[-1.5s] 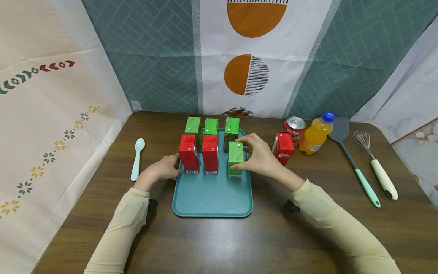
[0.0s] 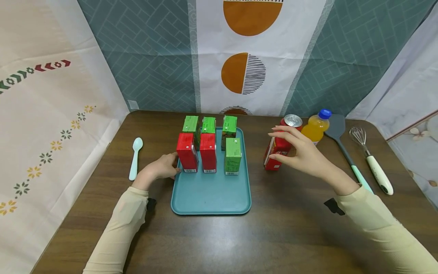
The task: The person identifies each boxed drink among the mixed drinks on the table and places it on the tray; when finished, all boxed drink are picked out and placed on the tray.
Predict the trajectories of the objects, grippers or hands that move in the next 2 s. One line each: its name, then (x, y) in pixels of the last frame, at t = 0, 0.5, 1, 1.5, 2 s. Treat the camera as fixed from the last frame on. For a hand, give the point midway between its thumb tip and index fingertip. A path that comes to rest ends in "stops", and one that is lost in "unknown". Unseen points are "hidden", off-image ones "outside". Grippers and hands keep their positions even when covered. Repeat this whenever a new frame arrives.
red drink carton: (277, 151) (277, 150) (277, 152) (278, 158) (251, 171)
right hand: (269, 147) (275, 137) (274, 144) (273, 151) (244, 165)

